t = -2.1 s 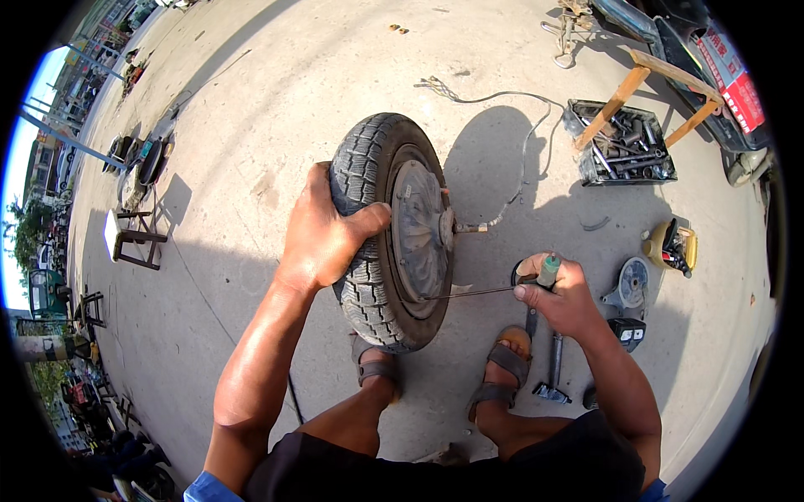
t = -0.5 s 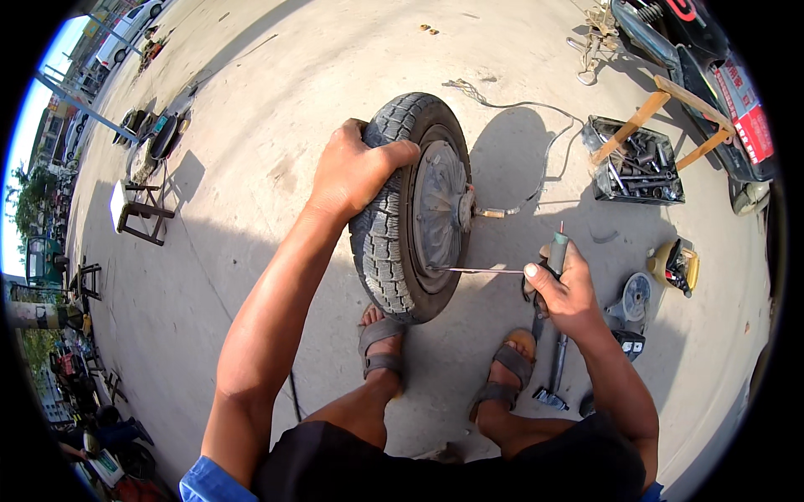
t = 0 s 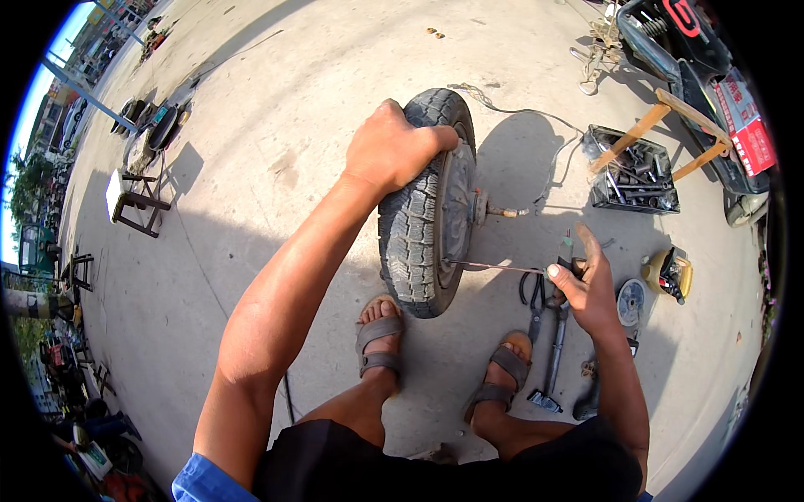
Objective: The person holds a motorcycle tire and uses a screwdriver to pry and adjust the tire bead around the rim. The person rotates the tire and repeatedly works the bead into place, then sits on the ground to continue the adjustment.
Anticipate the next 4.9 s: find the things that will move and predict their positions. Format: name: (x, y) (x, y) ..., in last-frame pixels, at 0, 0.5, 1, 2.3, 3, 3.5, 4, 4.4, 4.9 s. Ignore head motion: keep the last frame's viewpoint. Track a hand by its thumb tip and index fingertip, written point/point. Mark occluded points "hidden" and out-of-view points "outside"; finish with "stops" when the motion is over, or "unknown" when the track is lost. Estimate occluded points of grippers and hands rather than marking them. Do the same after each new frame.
left hand: (450, 138)/(407, 143) (441, 132)/(394, 131) stops
right hand: (552, 264)/(562, 243) (553, 289)/(558, 250) (564, 261)/(565, 257) (569, 272)/(568, 285) (567, 276)/(564, 286) (569, 267)/(567, 261) (564, 273)/(565, 281) (566, 268)/(564, 259) (565, 279)/(568, 293)

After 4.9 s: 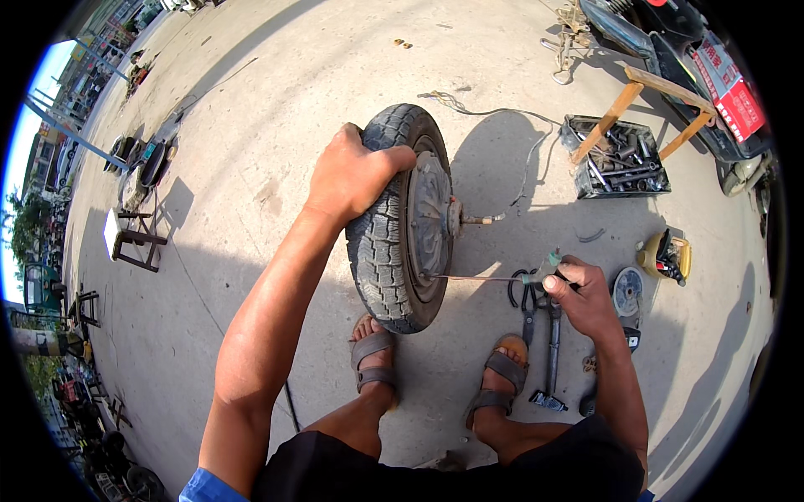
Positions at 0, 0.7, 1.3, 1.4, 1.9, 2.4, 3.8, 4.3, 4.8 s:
green T-handle screwdriver: (523, 279) (523, 275) (524, 280) (524, 280) (524, 276) (522, 289) (522, 283) (522, 282) (535, 306)
right hand: (545, 279)/(553, 292) (551, 275)/(539, 274) (551, 267)/(542, 261) (554, 272)/(541, 268) (549, 278)/(551, 293) (549, 276)/(545, 257) (541, 285)/(550, 303) (543, 268)/(548, 299) (546, 292)/(555, 313)

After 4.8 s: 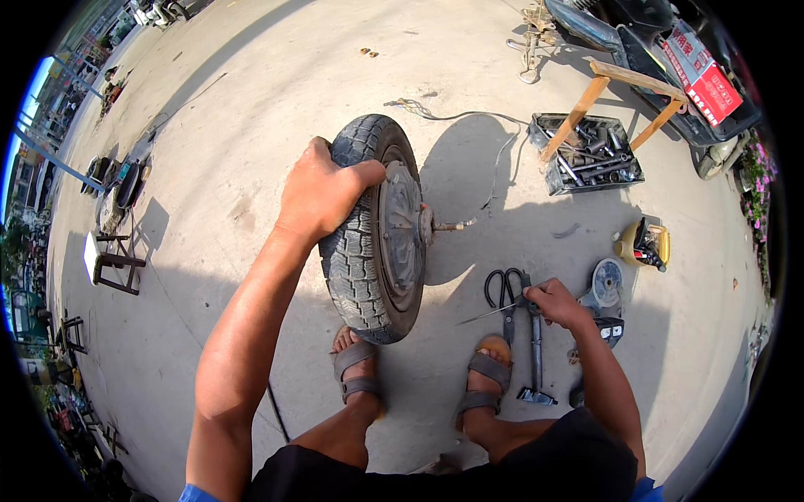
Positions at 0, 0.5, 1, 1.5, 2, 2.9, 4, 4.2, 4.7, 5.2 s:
motorcycle wheel with black tire and hub motor: (374, 230) (377, 227) (381, 230) (405, 206) (399, 192) (402, 252) (411, 248) stops
green T-handle screwdriver: (513, 305) (538, 318) stops
left hand: (375, 170)/(331, 170) (373, 173)/(332, 165) (387, 186)/(340, 175) (431, 248)/(359, 210) (418, 283)/(373, 247) (412, 222)/(374, 210) (422, 222)/(388, 208) (425, 221)/(386, 210) stops
right hand: (524, 290)/(534, 309) (489, 227)/(499, 224) (492, 222)/(496, 223) (479, 247)/(475, 251) (467, 216)/(476, 213) (432, 287)/(442, 278) (427, 289)/(439, 281) (425, 284)/(441, 282) (422, 278)/(436, 286) (418, 276)/(432, 287)

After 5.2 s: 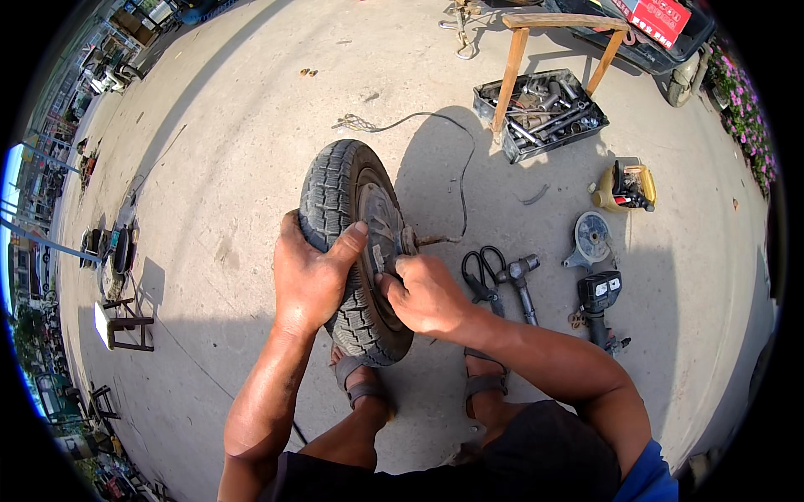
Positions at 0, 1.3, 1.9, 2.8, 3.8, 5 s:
motorcycle wheel with black tire and hub motor: (357, 252) (358, 252) (352, 251) (326, 229) stops
left hand: (359, 228)/(326, 221) (360, 226)/(325, 222) (343, 217)/(319, 212) (273, 161)/(280, 175) (285, 161)/(283, 179) (294, 156)/(288, 176)
right hand: (379, 276)/(399, 284) (382, 277)/(400, 284) (369, 273)/(383, 282) (459, 287)/(458, 283) (453, 212)/(452, 208) (379, 282)/(382, 280)

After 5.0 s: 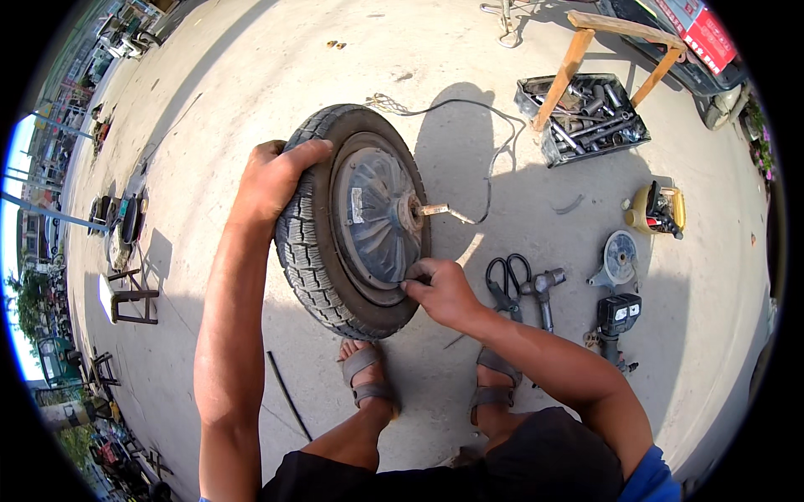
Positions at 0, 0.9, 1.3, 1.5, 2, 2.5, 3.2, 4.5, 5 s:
left hand: (323, 144)/(314, 164) (333, 144)/(316, 163) (335, 144)/(317, 164) (335, 144)/(320, 165) (336, 144)/(320, 165) (339, 145)/(319, 163) stops
right hand: (405, 285)/(407, 281) (407, 288)/(417, 291) (409, 289)/(418, 288) (407, 288)/(418, 289) (409, 290)/(421, 290) (411, 290)/(422, 290) (411, 290)/(423, 291) (410, 287)/(416, 288) (409, 286)/(415, 287)

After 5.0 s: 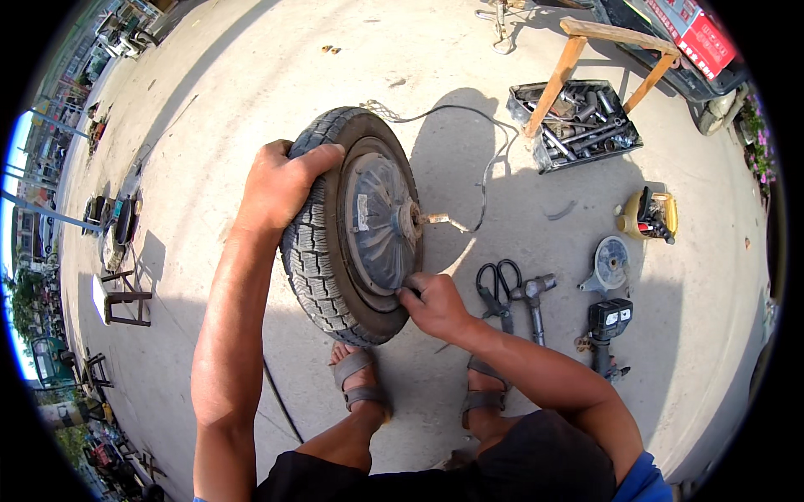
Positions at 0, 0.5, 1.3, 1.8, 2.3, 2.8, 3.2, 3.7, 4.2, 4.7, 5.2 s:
left hand: (335, 151)/(316, 166) (333, 150)/(317, 166) (335, 150)/(317, 164) (333, 151)/(314, 167) (330, 152)/(314, 167) (331, 153)/(315, 170) (332, 154)/(313, 171) (344, 154)/(316, 169) (349, 156)/(321, 168) stops
right hand: (399, 292)/(405, 292) (398, 294)/(407, 295) (399, 292)/(408, 292) (399, 294)/(409, 294) (414, 287)/(421, 291) (486, 187)/(484, 181) (489, 196)/(490, 195) (404, 291)/(405, 282) (396, 296)/(395, 287) (394, 293)/(404, 296) (392, 293)/(409, 298)

